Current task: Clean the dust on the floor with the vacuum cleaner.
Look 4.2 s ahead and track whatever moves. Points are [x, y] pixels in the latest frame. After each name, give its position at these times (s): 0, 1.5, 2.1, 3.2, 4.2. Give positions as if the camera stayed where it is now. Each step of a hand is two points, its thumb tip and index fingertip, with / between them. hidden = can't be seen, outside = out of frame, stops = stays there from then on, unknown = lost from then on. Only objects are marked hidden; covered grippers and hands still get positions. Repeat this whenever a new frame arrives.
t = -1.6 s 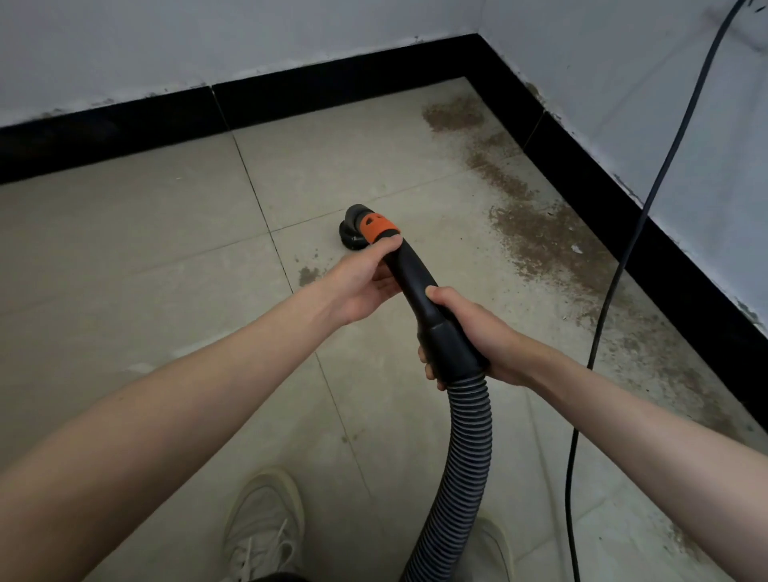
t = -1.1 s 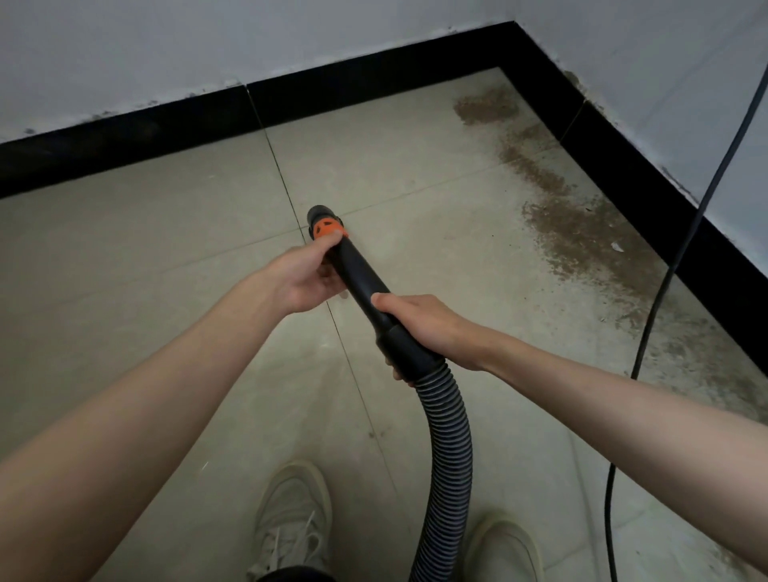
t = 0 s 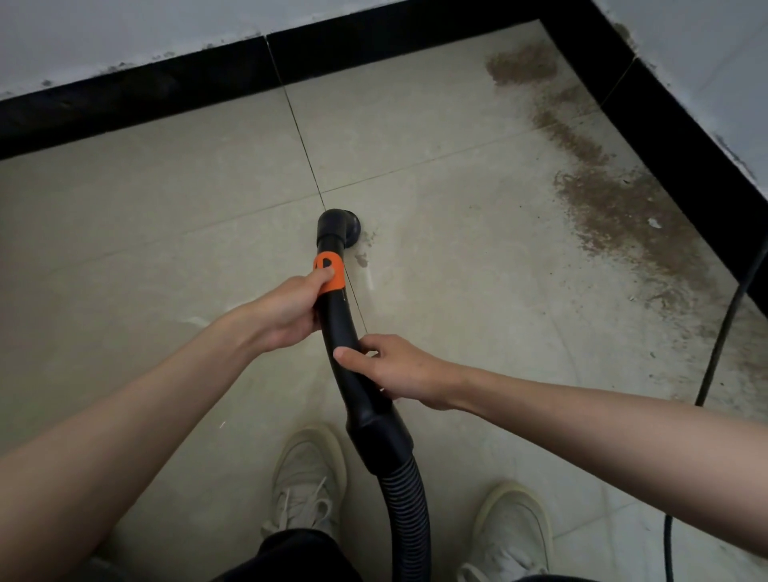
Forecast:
black vacuum hose with orange-banded handle and round nozzle: [342, 342] [377, 376] [350, 386] [399, 374] [411, 261]
left hand: [334, 269]/[345, 287] [383, 303]/[385, 320] [365, 295]/[378, 318] [419, 285]/[421, 305] [433, 174]/[429, 192]
right hand: [332, 347]/[340, 361] [375, 401]/[374, 411] [337, 368]/[335, 371] [389, 357]/[389, 359] [387, 300]/[396, 299]

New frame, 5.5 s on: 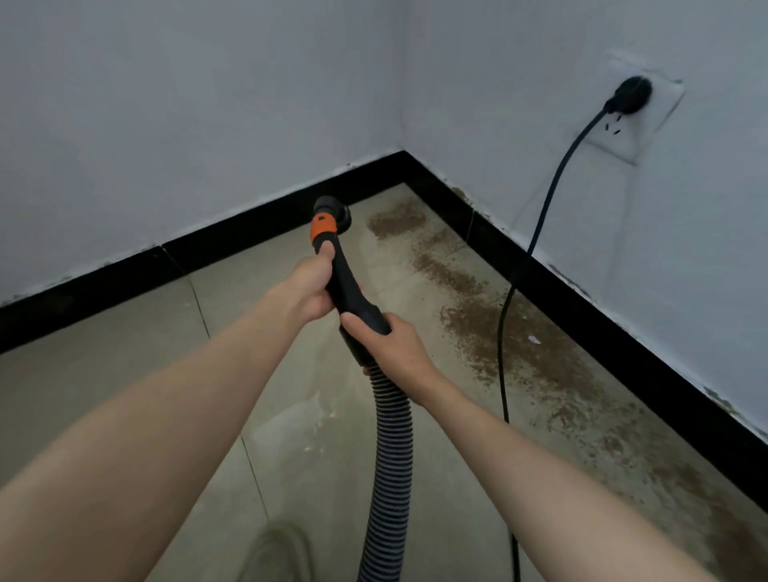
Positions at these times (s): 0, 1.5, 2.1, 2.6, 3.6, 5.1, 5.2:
black vacuum hose with orange-banded handle and round nozzle: [348, 294] [387, 252] [390, 239] [402, 246] [417, 274] [393, 255] [399, 256]
left hand: [332, 243]/[343, 264] [372, 221]/[386, 240] [383, 204]/[393, 224] [398, 210]/[405, 229] [416, 233]/[426, 255] [394, 218]/[401, 242] [400, 219]/[408, 242]
right hand: [340, 317]/[358, 329] [385, 272]/[398, 272] [385, 249]/[400, 255] [394, 255]/[408, 263] [405, 287]/[426, 296] [380, 263]/[401, 275] [386, 263]/[406, 276]

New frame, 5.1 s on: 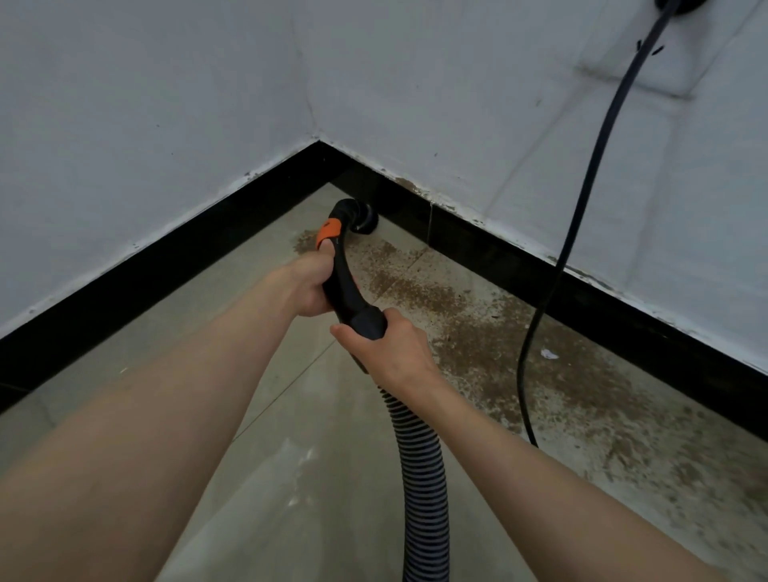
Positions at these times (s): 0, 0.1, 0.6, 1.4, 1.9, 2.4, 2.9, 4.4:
black vacuum hose with orange-banded handle and round nozzle: [347, 298] [355, 297] [385, 325] [294, 319] [283, 317] [336, 338] [385, 370] [289, 354]
left hand: [334, 242]/[352, 273] [343, 241]/[362, 272] [375, 264]/[392, 296] [274, 260]/[297, 287] [268, 256]/[290, 286] [323, 272]/[341, 303] [370, 297]/[388, 329] [271, 286]/[294, 318]
right hand: [331, 321]/[365, 324] [340, 319]/[373, 324] [372, 355]/[403, 359] [280, 350]/[319, 348] [267, 341]/[307, 342] [321, 364]/[355, 368] [370, 404]/[403, 409] [269, 387]/[311, 382]

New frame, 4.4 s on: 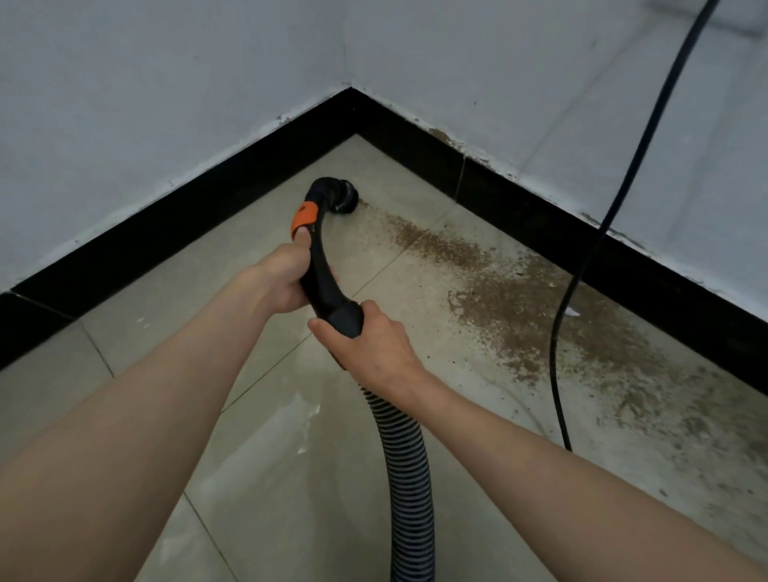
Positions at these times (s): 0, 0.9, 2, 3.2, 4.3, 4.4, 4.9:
black vacuum hose with orange-banded handle and round nozzle: [324, 292] [348, 306] [334, 336] [317, 283] [374, 277] [353, 284] [299, 340]
left hand: [307, 227]/[328, 260] [331, 242]/[349, 271] [310, 267]/[329, 298] [290, 225]/[313, 249] [354, 218]/[372, 245] [336, 221]/[354, 250] [273, 275]/[298, 302]
right hand: [310, 317]/[345, 319] [340, 335]/[373, 336] [329, 369]/[360, 366] [312, 307]/[344, 307] [366, 299]/[391, 305] [347, 307]/[373, 312] [294, 377]/[332, 366]

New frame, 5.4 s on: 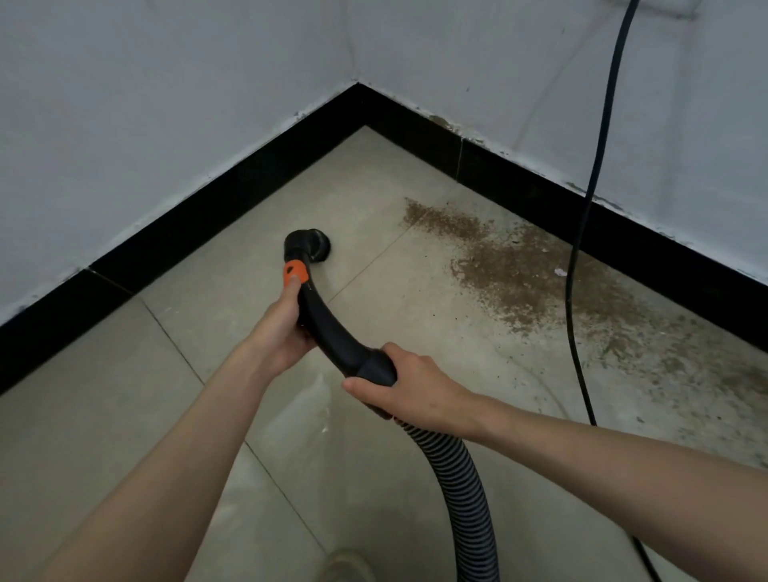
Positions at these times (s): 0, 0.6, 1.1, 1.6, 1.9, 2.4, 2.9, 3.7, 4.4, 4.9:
black vacuum hose with orange-banded handle and round nozzle: [336, 341] [343, 398] [397, 308] [418, 266] [427, 258] [424, 302] [447, 273] [481, 280] [534, 315] [457, 294]
left hand: [304, 270]/[323, 293] [312, 325]/[332, 346] [371, 253]/[393, 278] [398, 212]/[412, 244] [413, 207]/[415, 231] [403, 251]/[406, 272] [434, 215]/[434, 243] [471, 219]/[474, 246] [522, 250]/[528, 279] [447, 228]/[449, 256]
right hand: [341, 377]/[367, 368] [351, 431]/[364, 452] [397, 323]/[417, 347] [417, 275]/[433, 297] [429, 265]/[447, 291] [433, 313]/[443, 337] [453, 283]/[464, 308] [485, 289]/[499, 313] [538, 329]/[551, 357] [460, 308]/[473, 336]

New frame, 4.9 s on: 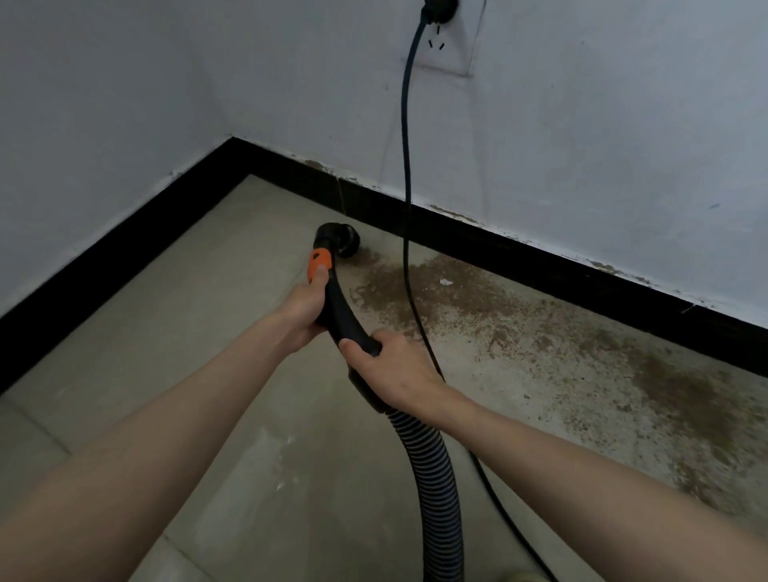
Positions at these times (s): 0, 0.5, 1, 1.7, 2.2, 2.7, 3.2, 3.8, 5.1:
black vacuum hose with orange-banded handle and round nozzle: [343, 323] [320, 339] [338, 328] [334, 329] [319, 388] [346, 374] [374, 339] [370, 309] [454, 353]
left hand: [324, 264]/[336, 287] [297, 283]/[305, 308] [317, 272]/[324, 296] [311, 274]/[321, 298] [292, 327]/[308, 351] [323, 317]/[333, 339] [352, 283]/[358, 304] [351, 260]/[354, 279] [444, 290]/[445, 314]
right hand: [340, 336]/[360, 359] [318, 353]/[341, 373] [337, 339]/[358, 360] [332, 340]/[355, 360] [319, 406]/[345, 423] [346, 394]/[371, 412] [373, 351]/[392, 373] [368, 321]/[385, 340] [452, 369]/[468, 397]

